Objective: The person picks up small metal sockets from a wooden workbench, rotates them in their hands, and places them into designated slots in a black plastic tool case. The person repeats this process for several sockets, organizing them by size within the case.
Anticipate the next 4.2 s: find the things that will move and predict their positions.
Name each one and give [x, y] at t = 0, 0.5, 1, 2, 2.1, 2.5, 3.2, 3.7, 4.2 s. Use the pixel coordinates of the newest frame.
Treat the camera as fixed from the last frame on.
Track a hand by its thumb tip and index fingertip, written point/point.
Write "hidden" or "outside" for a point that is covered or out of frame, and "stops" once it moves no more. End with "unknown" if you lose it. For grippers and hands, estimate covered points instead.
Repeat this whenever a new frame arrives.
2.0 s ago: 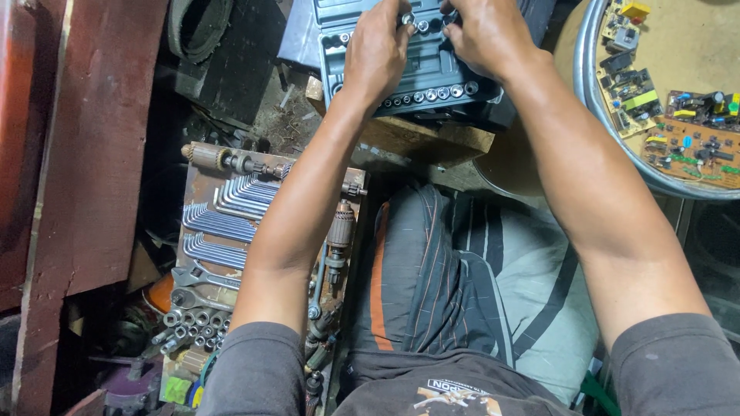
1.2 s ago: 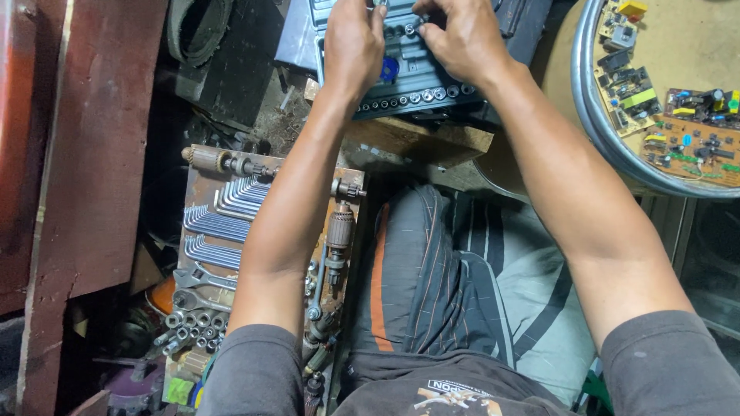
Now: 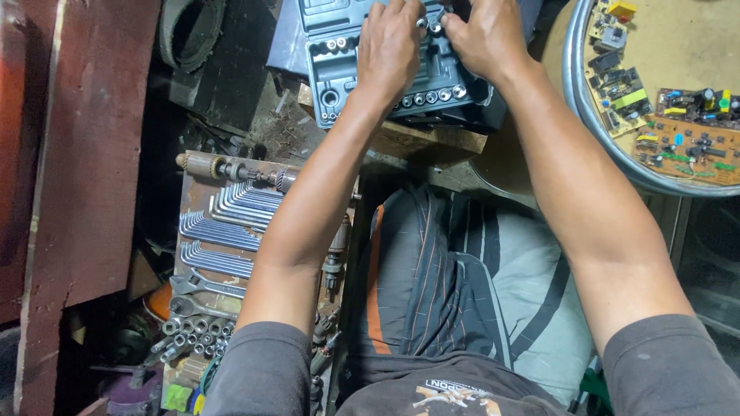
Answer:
chrome socket: [421, 22] [422, 23] [408, 6] [442, 4] [450, 3] [479, 31] [473, 28] [473, 46] [478, 61]
left hand: [416, 25]/[420, 10] [415, 28]/[415, 14] [413, 10]/outside [444, 9]/[443, 1] [452, 9]/[452, 2] [460, 50]/[456, 27] [467, 76]/[448, 59] stops
right hand: [451, 16]/[458, 4] [451, 19]/[452, 1] [437, 23]/[430, 8] [446, 15]/[467, 14] [451, 12]/[469, 9] [482, 36]/[485, 14] [478, 33]/[477, 17] [481, 52]/[475, 31] [480, 71]/[477, 47]

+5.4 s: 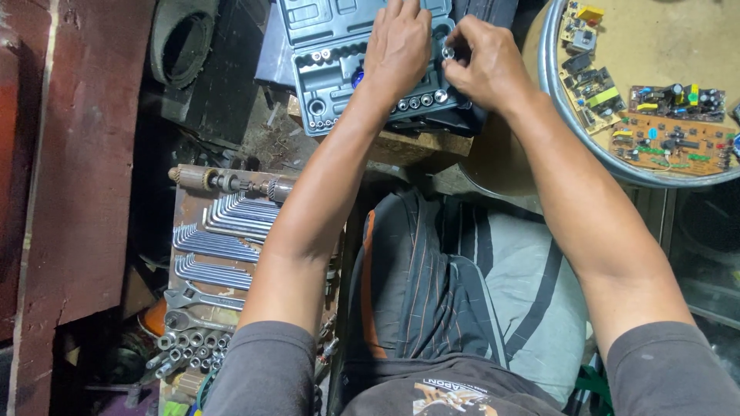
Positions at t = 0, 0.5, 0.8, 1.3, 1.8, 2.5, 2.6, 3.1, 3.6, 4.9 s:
chrome socket: [447, 52] [467, 21] [471, 27] [461, 29] [430, 26] [428, 25] [426, 27] [422, 28] hidden [460, 68]
chrome socket: hidden [448, 33] [449, 35] [447, 39] [415, 34] [414, 33] [416, 35] [410, 21] stops
left hand: [421, 30]/[421, 27] [446, 37]/[440, 30] [447, 41]/[444, 30] [433, 40]/[438, 21] [411, 42]/[411, 25] [410, 36]/[412, 23] [408, 33]/[408, 26] [406, 26]/[405, 17] [410, 12]/[399, 1] [410, 23]/[402, 15]
right hand: [455, 57]/[454, 42] [469, 30]/[470, 12] [472, 37]/[476, 21] [465, 36]/[465, 20] [434, 32]/[432, 17] [438, 40]/[429, 23] [438, 40]/[431, 31] [432, 31]/[428, 23] [426, 29]/[421, 17] [464, 74]/[464, 58]

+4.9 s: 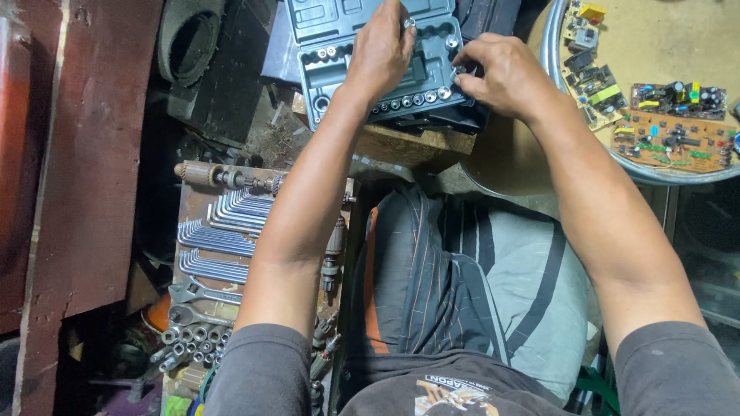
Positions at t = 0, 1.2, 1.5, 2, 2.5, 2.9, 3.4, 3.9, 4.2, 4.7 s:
chrome socket: [460, 70] [459, 62] [460, 73] [461, 84] [465, 56] [451, 46] [450, 46] [452, 46] [450, 42] [457, 45]
chrome socket: [409, 23] [410, 26] [411, 28] [410, 29] [414, 33] [415, 36] [417, 37] hidden hidden hidden
left hand: [411, 26]/[403, 18] [411, 31]/[406, 21] [411, 32]/[406, 25] [410, 32]/[405, 26] [414, 37]/[413, 27] [413, 41]/[413, 27] [411, 37]/[412, 27] [409, 33]/[412, 34] [404, 39]/[412, 30] [415, 32]/[412, 31]
right hand: [464, 76]/[464, 60] [463, 68]/[455, 49] [464, 86]/[456, 64] [467, 95]/[458, 77] [470, 63]/[470, 48] [462, 52]/[456, 29] [455, 48]/[452, 32] [457, 49]/[454, 31] [455, 46]/[453, 28] [457, 49]/[449, 36]

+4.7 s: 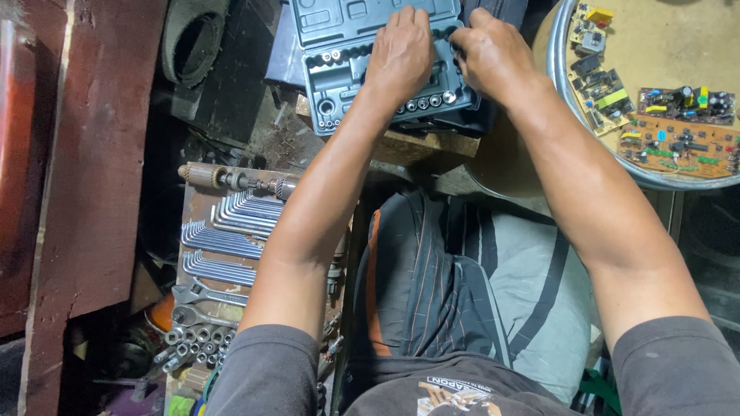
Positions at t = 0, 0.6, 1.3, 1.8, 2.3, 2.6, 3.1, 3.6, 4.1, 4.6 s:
chrome socket: [466, 45] [475, 49] [463, 40] [478, 49] [458, 28] [437, 28] [434, 29] hidden hidden hidden
chrome socket: hidden [453, 46] [453, 31] [463, 55] [417, 26] [423, 28] [421, 30] hidden hidden hidden
left hand: [422, 32]/[420, 31] [450, 50]/[450, 35] [454, 35]/[445, 33] [459, 59]/[456, 49] [416, 30]/[411, 22] [421, 30]/[416, 23] [417, 32]/[413, 24] [409, 35]/[412, 26] [413, 32]/[413, 29] [414, 32]/[416, 35]
right hand: [465, 49]/[457, 36] [470, 57]/[473, 33] [472, 56]/[464, 22] [482, 60]/[476, 40] [456, 34]/[450, 17] [441, 35]/[441, 23] [441, 35]/[433, 22] [448, 33]/[437, 24] [446, 36]/[435, 25] [441, 38]/[430, 23]

